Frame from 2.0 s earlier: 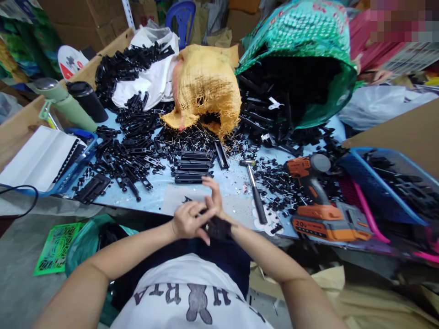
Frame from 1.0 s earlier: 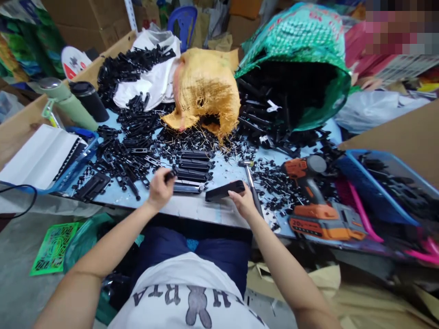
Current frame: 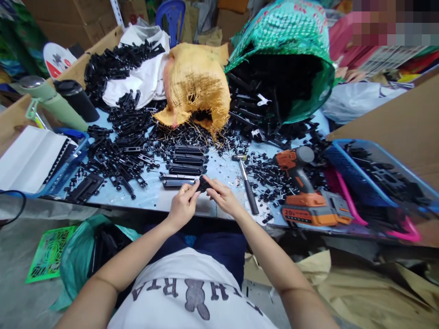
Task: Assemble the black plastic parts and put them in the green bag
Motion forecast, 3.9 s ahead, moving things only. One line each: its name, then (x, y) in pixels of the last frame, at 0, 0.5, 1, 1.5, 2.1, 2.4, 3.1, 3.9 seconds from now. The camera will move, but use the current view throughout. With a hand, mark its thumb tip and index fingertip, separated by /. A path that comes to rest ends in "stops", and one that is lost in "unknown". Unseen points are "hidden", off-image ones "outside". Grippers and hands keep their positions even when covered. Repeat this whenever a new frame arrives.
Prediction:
long black plastic housing: (204, 186) (204, 186) (198, 198) (198, 199) (201, 199) (199, 199) (206, 199) (208, 198)
black plastic lever: (197, 190) (194, 201) (191, 210) (195, 212) (196, 214) (193, 213) (195, 214) hidden
left hand: (199, 193)/(202, 181) (196, 187)/(201, 177) (189, 199)/(187, 190) (191, 201)/(192, 198) (192, 196)/(192, 200) (188, 195)/(188, 198) (193, 195)/(191, 191) (201, 201)/(206, 196)
right hand: (207, 191)/(201, 177) (203, 193)/(204, 175) (197, 207)/(195, 192) (200, 203)/(201, 196) (198, 203)/(200, 198) (198, 202)/(200, 197) (238, 124)/(247, 115) (238, 136)/(250, 117)

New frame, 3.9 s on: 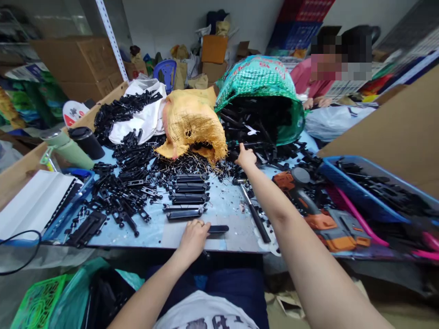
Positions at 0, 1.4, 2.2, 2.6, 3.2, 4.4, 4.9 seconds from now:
long black plastic housing: (213, 229) (189, 229) (186, 229) (186, 229) (200, 231) stops
thin black plastic strip: hidden (217, 245) (227, 245) (232, 242) stops
left hand: (206, 233)/(211, 227) (206, 234)/(208, 227) (226, 228)/(226, 216) (225, 197)/(226, 199) (183, 222)/(182, 225) (186, 227)/(184, 223) (190, 229)/(188, 227)
right hand: (235, 162)/(242, 145) (223, 248)/(221, 238) (224, 243)/(228, 237) (259, 211)/(255, 207) (228, 221)/(229, 221) (223, 241)/(216, 230) (213, 243)/(206, 230)

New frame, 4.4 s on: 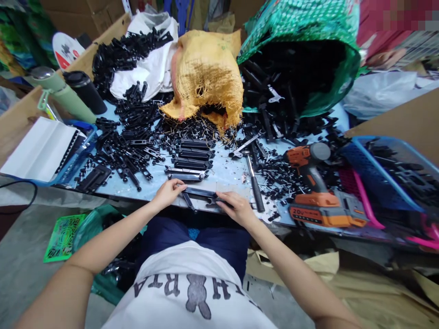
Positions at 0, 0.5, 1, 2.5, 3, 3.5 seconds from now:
long black plastic housing: (200, 193) (199, 193) (192, 192) (224, 272) (196, 192) (183, 191)
black plastic lever: (189, 201) (189, 203) hidden (202, 265) hidden hidden
left hand: (186, 188)/(185, 185) (190, 190)/(188, 189) (186, 199)/(186, 194) (207, 242)/(205, 235) (198, 208)/(197, 188) (208, 146)/(208, 144)
right hand: (220, 203)/(215, 194) (210, 204)/(205, 192) (199, 206)/(194, 193) (243, 279)/(225, 255) (236, 176)/(238, 169) (305, 179)/(316, 174)

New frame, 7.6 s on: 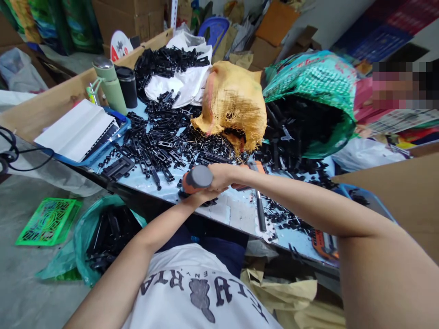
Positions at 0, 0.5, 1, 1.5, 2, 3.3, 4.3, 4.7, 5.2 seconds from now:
orange and grey cordless drill: (221, 178) (243, 170) (263, 163) (258, 171) (258, 181) (324, 215) stops
bunch of assembled black plastic latches: (192, 194) (192, 194) (192, 194) (192, 194) (192, 194) (192, 194) (212, 179) (203, 199) (169, 224)

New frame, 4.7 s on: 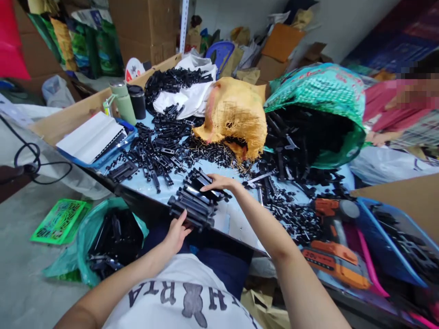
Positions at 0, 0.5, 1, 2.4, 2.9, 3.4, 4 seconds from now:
bunch of assembled black plastic latches: (196, 202) (163, 225) (109, 239) (95, 256) stops
green plastic bag: (110, 239) (110, 239) (103, 250) (95, 254) (93, 263) (91, 262) (89, 260)
left hand: (185, 211)/(188, 215) (143, 228)/(160, 227) (116, 244)/(111, 246) (138, 235)/(137, 246) (144, 242)/(139, 257) unknown
right hand: (202, 192)/(201, 180) (167, 227)/(169, 198) (137, 243)/(139, 230) (170, 252)/(169, 243) (166, 254)/(165, 248) (176, 253)/(174, 249) (188, 237)/(185, 237)

